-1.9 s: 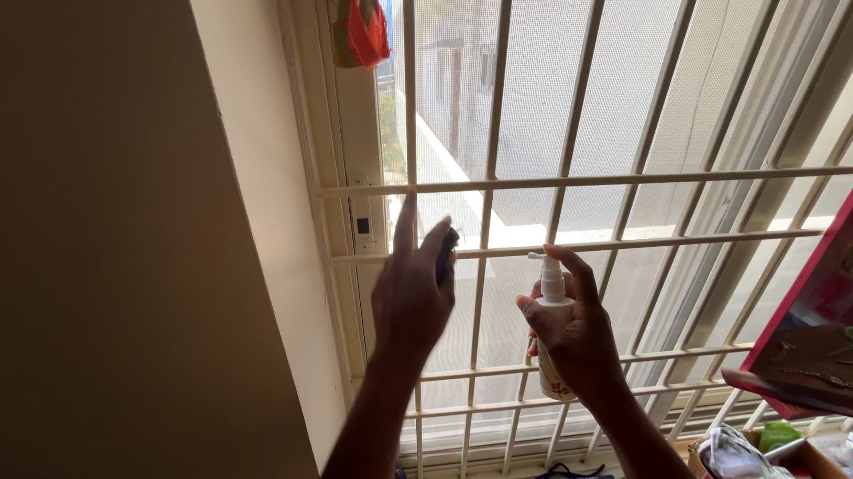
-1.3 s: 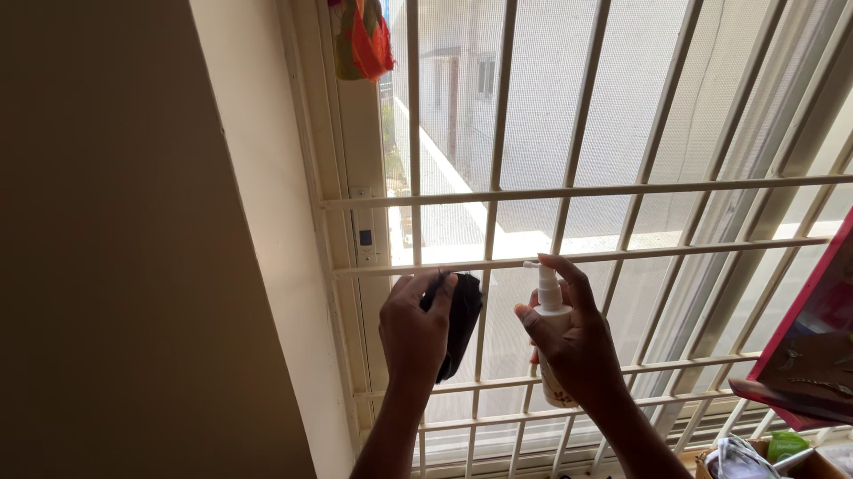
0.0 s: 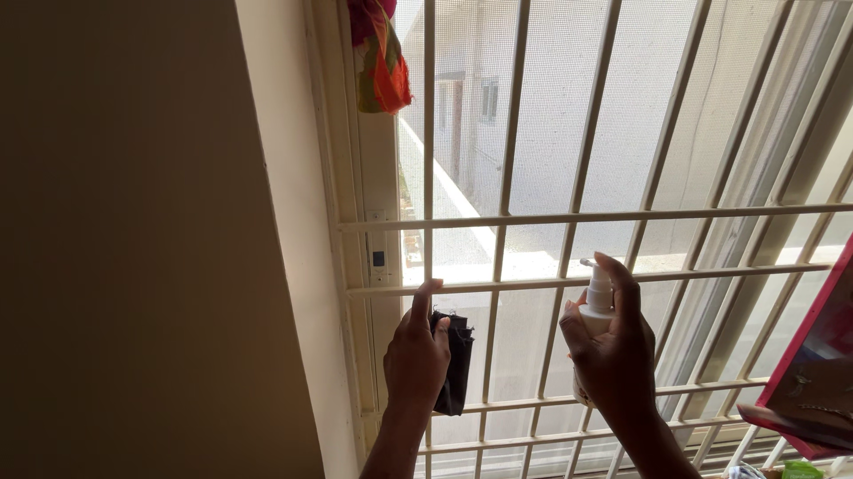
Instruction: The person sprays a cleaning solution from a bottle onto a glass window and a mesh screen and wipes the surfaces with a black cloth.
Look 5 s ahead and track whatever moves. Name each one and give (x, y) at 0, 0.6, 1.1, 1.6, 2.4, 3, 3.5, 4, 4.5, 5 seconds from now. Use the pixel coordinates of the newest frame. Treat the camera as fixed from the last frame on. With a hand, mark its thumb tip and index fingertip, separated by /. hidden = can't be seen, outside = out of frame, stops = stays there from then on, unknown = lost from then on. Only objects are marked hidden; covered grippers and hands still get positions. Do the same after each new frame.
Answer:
white spray bottle: (596, 335) (612, 281) (549, 278) (680, 236) (624, 270) (734, 300) (776, 265) (798, 320) (744, 400) (620, 438)
black cloth: (454, 362) (451, 366) (450, 367) (436, 304) (433, 307) stops
left hand: (445, 321)/(432, 284) (441, 322)/(432, 289) (458, 316)/(441, 294) (430, 254)/(419, 233) (421, 262)/(413, 243) (422, 266)/(412, 245) (417, 266)/(405, 236) stops
right hand: (567, 312)/(600, 260) (579, 253)/(616, 200) (509, 261)/(543, 186) (639, 210)/(697, 136) (591, 245)/(646, 174) (686, 264)/(759, 207) (719, 231)/(792, 167) (746, 290)/(817, 236) (699, 371)/(759, 329) (607, 424)/(634, 385)

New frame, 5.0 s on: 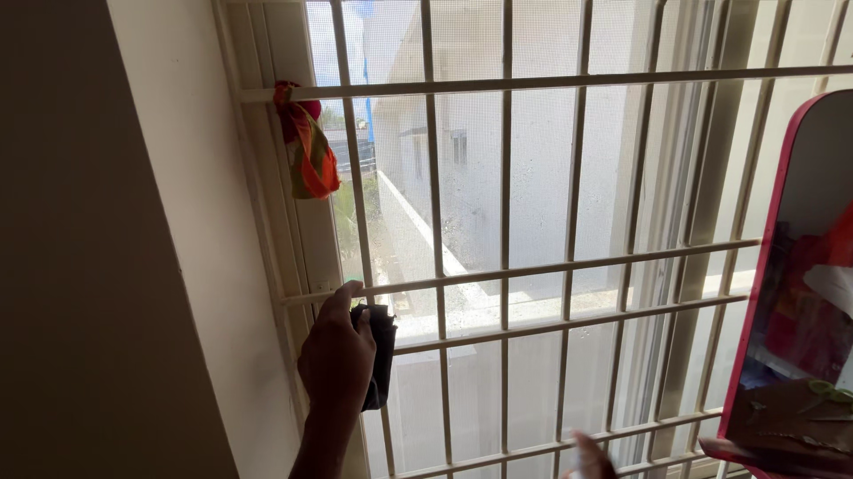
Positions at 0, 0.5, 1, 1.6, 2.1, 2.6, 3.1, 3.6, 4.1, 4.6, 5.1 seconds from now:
white spray bottle: (576, 459) outside outside (473, 473) outside outside outside outside outside hidden hidden
black cloth: (378, 353) (383, 352) (428, 392) (428, 461) outside outside outside (433, 462) (462, 434) (483, 274) (467, 282)
left hand: (364, 312)/(353, 286) (371, 309)/(358, 281) (416, 351)/(405, 332) (413, 423)/(408, 419) (407, 458)/(400, 458) (409, 466)/(402, 466) (408, 459)/(404, 458) (405, 430)/(402, 421) (449, 404)/(450, 400) (414, 334)/(402, 321) (418, 328)/(409, 328)
right hand: (566, 448)/(586, 405) (505, 466)/(519, 427) (469, 478)/(484, 441) (464, 478)/(475, 438) outside outside outside (456, 468)/(465, 444) (452, 464)/(468, 396) (495, 305)/(498, 281) (461, 299)/(455, 274)

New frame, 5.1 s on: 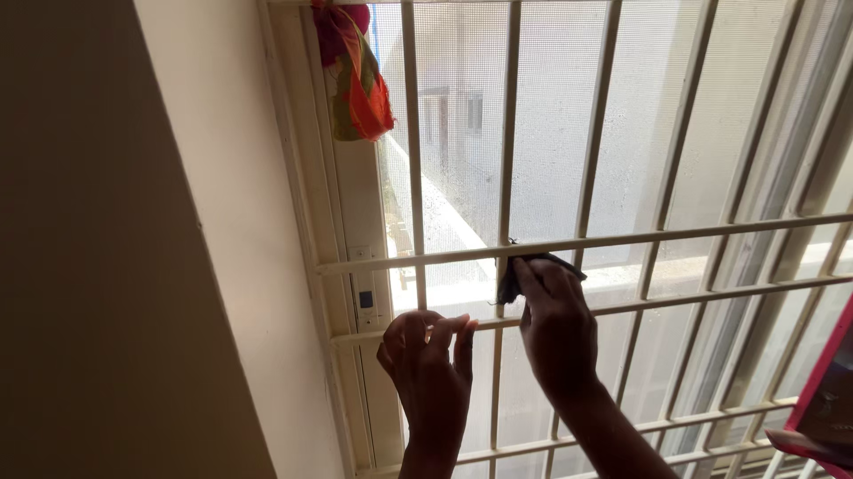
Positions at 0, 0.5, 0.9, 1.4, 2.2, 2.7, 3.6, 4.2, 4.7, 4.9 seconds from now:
black cloth: (533, 271) (517, 292) (562, 187) (532, 189) (523, 161) (541, 144) (440, 241) (450, 223) (451, 185) (441, 212)
right hand: (524, 291)/(519, 261) (529, 306)/(523, 292) (572, 222)/(575, 199) (536, 195)/(540, 171) (537, 148)/(519, 150) (553, 171)/(552, 156) (459, 245)/(456, 232) (457, 238)/(462, 229) (461, 177)/(460, 180) (454, 198)/(449, 200)

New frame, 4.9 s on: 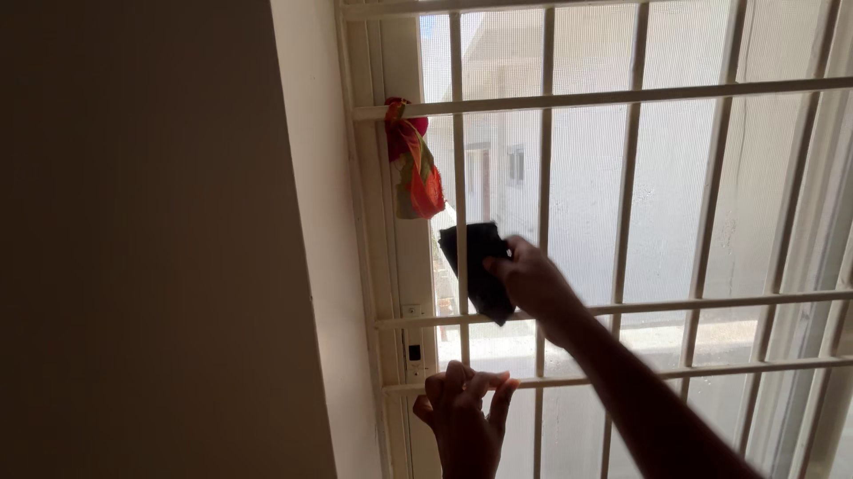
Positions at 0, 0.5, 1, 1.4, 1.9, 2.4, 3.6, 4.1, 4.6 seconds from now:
black cloth: (477, 267) (455, 265) (477, 268) (483, 281) (482, 224) (456, 271) (444, 300) (487, 291) (571, 231)
left hand: (513, 386)/(498, 380) (513, 387)/(499, 385) (513, 390)/(500, 383) (513, 387)/(498, 380) (513, 387)/(500, 386) (453, 361)/(450, 358) (457, 362)/(446, 369) (458, 361)/(447, 369) (450, 362)/(446, 370)
right hand: (489, 255)/(484, 256) (477, 257)/(480, 259) (477, 276)/(484, 279) (483, 282)/(481, 276) (486, 240)/(480, 221) (469, 293)/(445, 273) (447, 312)/(433, 304) (489, 304)/(475, 290) (571, 248)/(562, 231)

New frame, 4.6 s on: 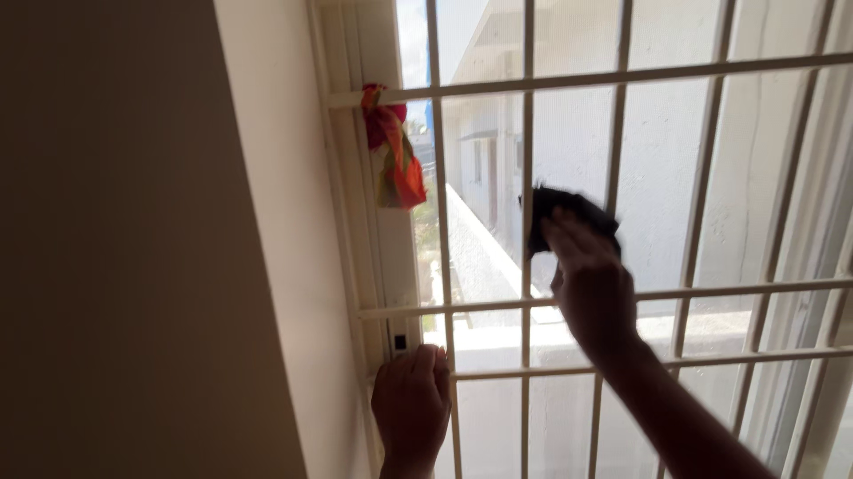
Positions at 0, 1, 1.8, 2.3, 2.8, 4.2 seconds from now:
black cloth: (565, 221) (562, 272) (615, 251) (639, 192) (619, 264) (735, 162)
left hand: (440, 351)/(437, 358) (451, 366)/(478, 331) (460, 358)/(470, 353) stops
right hand: (565, 239)/(556, 221) (576, 278)/(565, 259) (652, 262)/(629, 247) (668, 190)/(653, 183) (642, 270)/(636, 263) (760, 185)/(746, 170)

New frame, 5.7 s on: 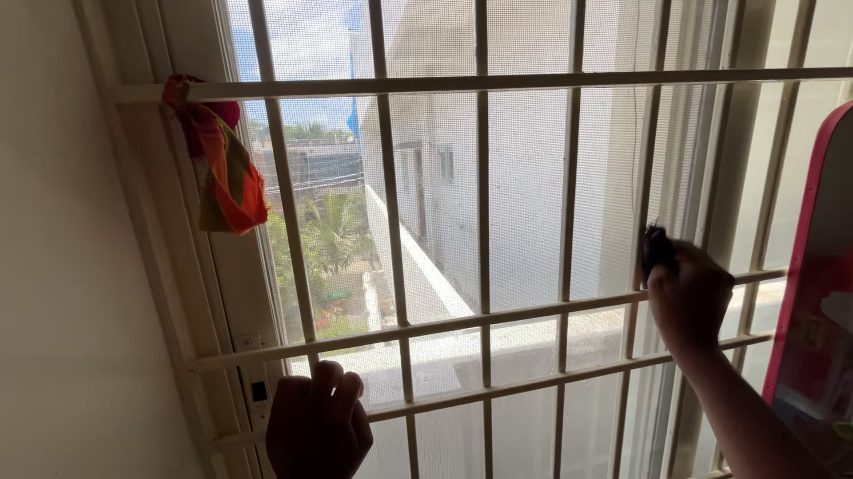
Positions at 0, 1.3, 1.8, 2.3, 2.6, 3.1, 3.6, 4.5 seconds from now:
black cloth: (656, 251) (605, 320) (578, 332) (587, 326) (575, 328) (664, 321) (599, 311) (664, 354)
right hand: (671, 265)/(662, 253) (593, 337)/(605, 325) (575, 344)/(582, 325) (593, 324)/(584, 316) (568, 325)/(577, 330) (686, 324)/(676, 293) (605, 323)/(610, 323) (731, 357)/(702, 331)

